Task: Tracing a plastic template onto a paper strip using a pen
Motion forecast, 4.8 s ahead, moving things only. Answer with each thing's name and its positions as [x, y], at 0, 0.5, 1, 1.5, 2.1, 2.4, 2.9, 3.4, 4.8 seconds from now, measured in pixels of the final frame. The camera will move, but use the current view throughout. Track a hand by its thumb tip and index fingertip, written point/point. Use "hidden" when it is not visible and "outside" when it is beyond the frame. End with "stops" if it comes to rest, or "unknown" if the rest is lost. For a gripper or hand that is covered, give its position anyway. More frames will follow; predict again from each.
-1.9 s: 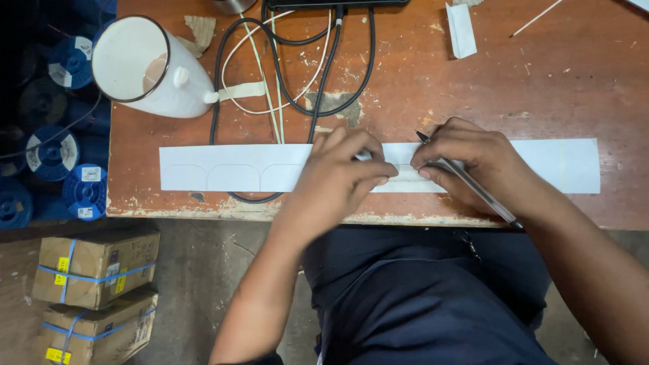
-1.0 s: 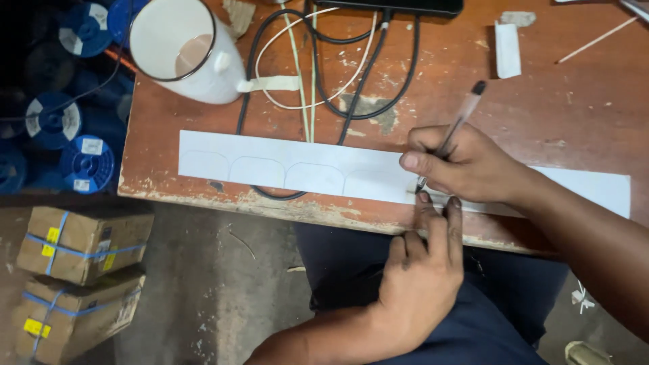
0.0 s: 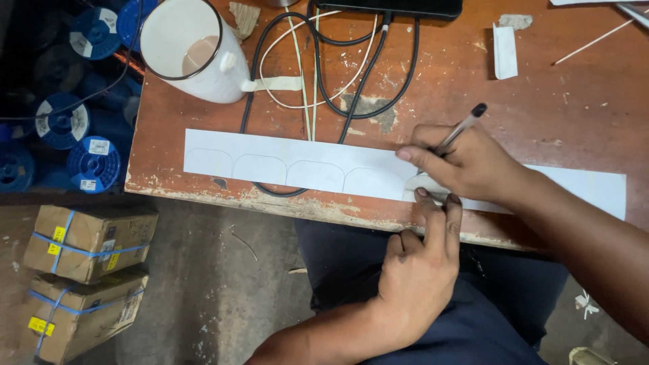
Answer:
clear pen with black ends: [449, 140] [511, 152] [512, 184] [602, 215] [604, 215] [606, 216] [604, 215] [608, 215] [526, 152]
small curved plastic template: [428, 188] [437, 190] [438, 188] [491, 194] [509, 194] [512, 195] [513, 196] [518, 195] hidden
left hand: [437, 239]/[451, 195] [438, 236]/[453, 194] [441, 237]/[457, 193] [489, 246]/[510, 201] [504, 246]/[530, 204] [506, 248]/[532, 204] [504, 247]/[533, 205] [505, 246]/[536, 205] [505, 241]/[513, 227]
right hand: [403, 155]/[426, 169] [455, 158]/[477, 177] [461, 191]/[473, 206] [538, 196]/[526, 182] [539, 190]/[531, 186] [542, 192]/[534, 185] [544, 192]/[537, 185] [547, 190]/[543, 185] [475, 179]/[499, 192]

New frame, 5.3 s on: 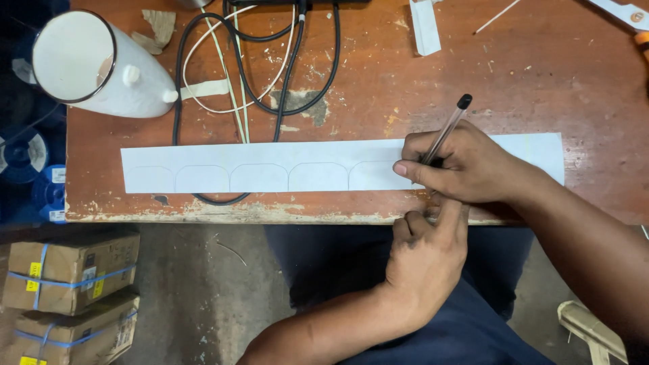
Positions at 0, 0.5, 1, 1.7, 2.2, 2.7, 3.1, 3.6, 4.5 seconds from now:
clear pen with black ends: [441, 140] [453, 136] [509, 128] [526, 149] outside [614, 175] [617, 176] stops
small curved plastic template: hidden [422, 181] [444, 173] [447, 174] [464, 174] [510, 169] [513, 171] [516, 171] [520, 170]
left hand: [438, 220]/[443, 209] [440, 221]/[445, 208] [443, 217]/[462, 175] [446, 218]/[467, 176] [462, 226]/[484, 179] [508, 220]/[531, 175] [508, 217]/[535, 176] [506, 219]/[537, 177] [509, 221]/[542, 175]
right hand: [397, 169]/[425, 180] [405, 158]/[420, 172] [449, 145]/[460, 159] [472, 175]/[471, 184] [567, 141]/[551, 139] [538, 156]/[539, 148] [539, 158]/[541, 150] [543, 155]/[545, 149] [546, 157]/[549, 147]

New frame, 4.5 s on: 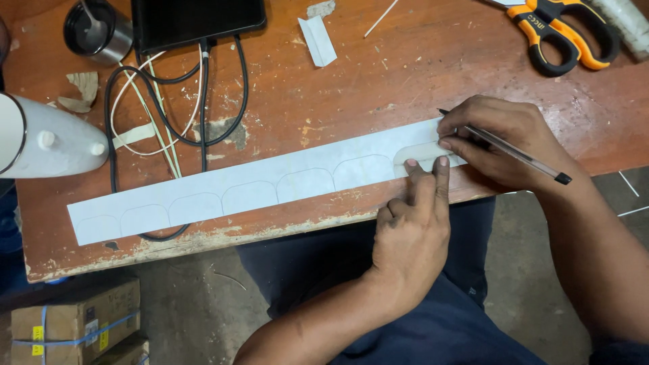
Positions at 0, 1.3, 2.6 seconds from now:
clear pen with black ends: [505, 146] [412, 121] [472, 100]
left hand: [426, 206]/[442, 158] [420, 206]/[419, 188] [421, 199]/[420, 162]
right hand: [441, 141]/[441, 132] [373, 159]/[403, 162] [418, 127]/[442, 136]

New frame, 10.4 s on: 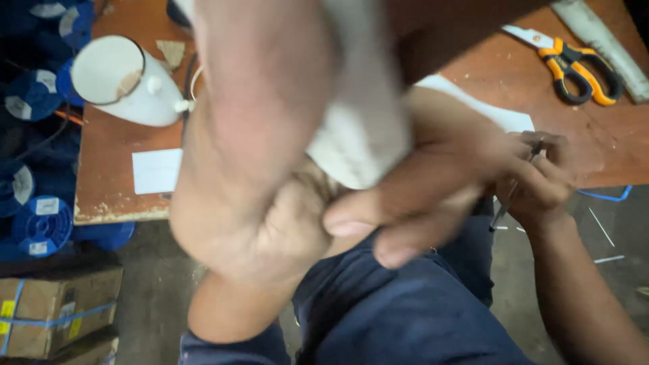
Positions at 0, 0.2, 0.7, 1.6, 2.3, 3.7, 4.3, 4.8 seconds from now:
clear pen with black ends: [515, 185] [511, 179] [504, 175] [546, 194] [467, 163] [390, 171] stops
small curved plastic template: [355, 96] [239, 74] [297, 174] [330, 97] [323, 167] [345, 164] stops
long narrow white paper strip: [157, 170] [157, 170] [157, 170] [347, 94] [361, 81] stops
wide white paper sheet: [469, 109] [420, 131] [403, 135] [448, 152] [412, 153] [424, 141] stops
right hand: [499, 151]/[495, 148] [485, 151]/[479, 152] [465, 161]/[465, 142] [505, 179]/[511, 161] [423, 156]/[421, 140] [366, 168]/[353, 162] stops

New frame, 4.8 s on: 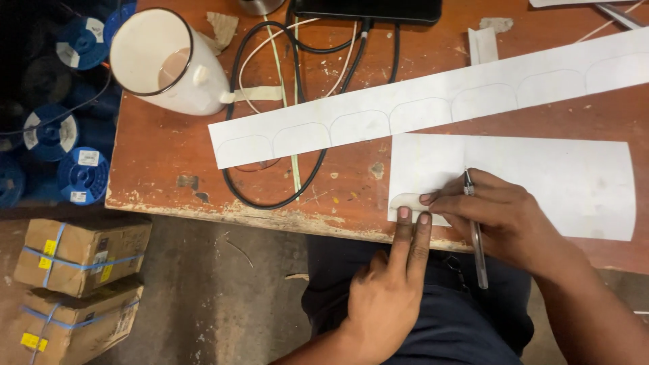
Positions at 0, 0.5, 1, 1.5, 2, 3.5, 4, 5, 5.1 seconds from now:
clear pen with black ends: [475, 228] [475, 228] [474, 226] [511, 176] [411, 179] [503, 194] [520, 198] [583, 233] [582, 232]
small curved plastic template: [416, 206] [415, 206] [416, 206] [418, 208] [392, 218] [417, 210] [420, 208] [486, 213] [486, 214]
left hand: [403, 266]/[422, 218] [402, 267]/[422, 218] [404, 266]/[425, 218] [408, 264]/[422, 218] [408, 265]/[419, 219] [407, 256]/[430, 216] [414, 256]/[430, 217] [476, 269]/[496, 225] [477, 269]/[497, 225]
right hand: [442, 217]/[429, 205] [440, 218]/[429, 206] [441, 216]/[427, 204] [425, 187]/[437, 191] [360, 211]/[402, 206] [434, 207]/[471, 226] [451, 214]/[472, 226] [507, 209]/[502, 198] [507, 208]/[502, 198]

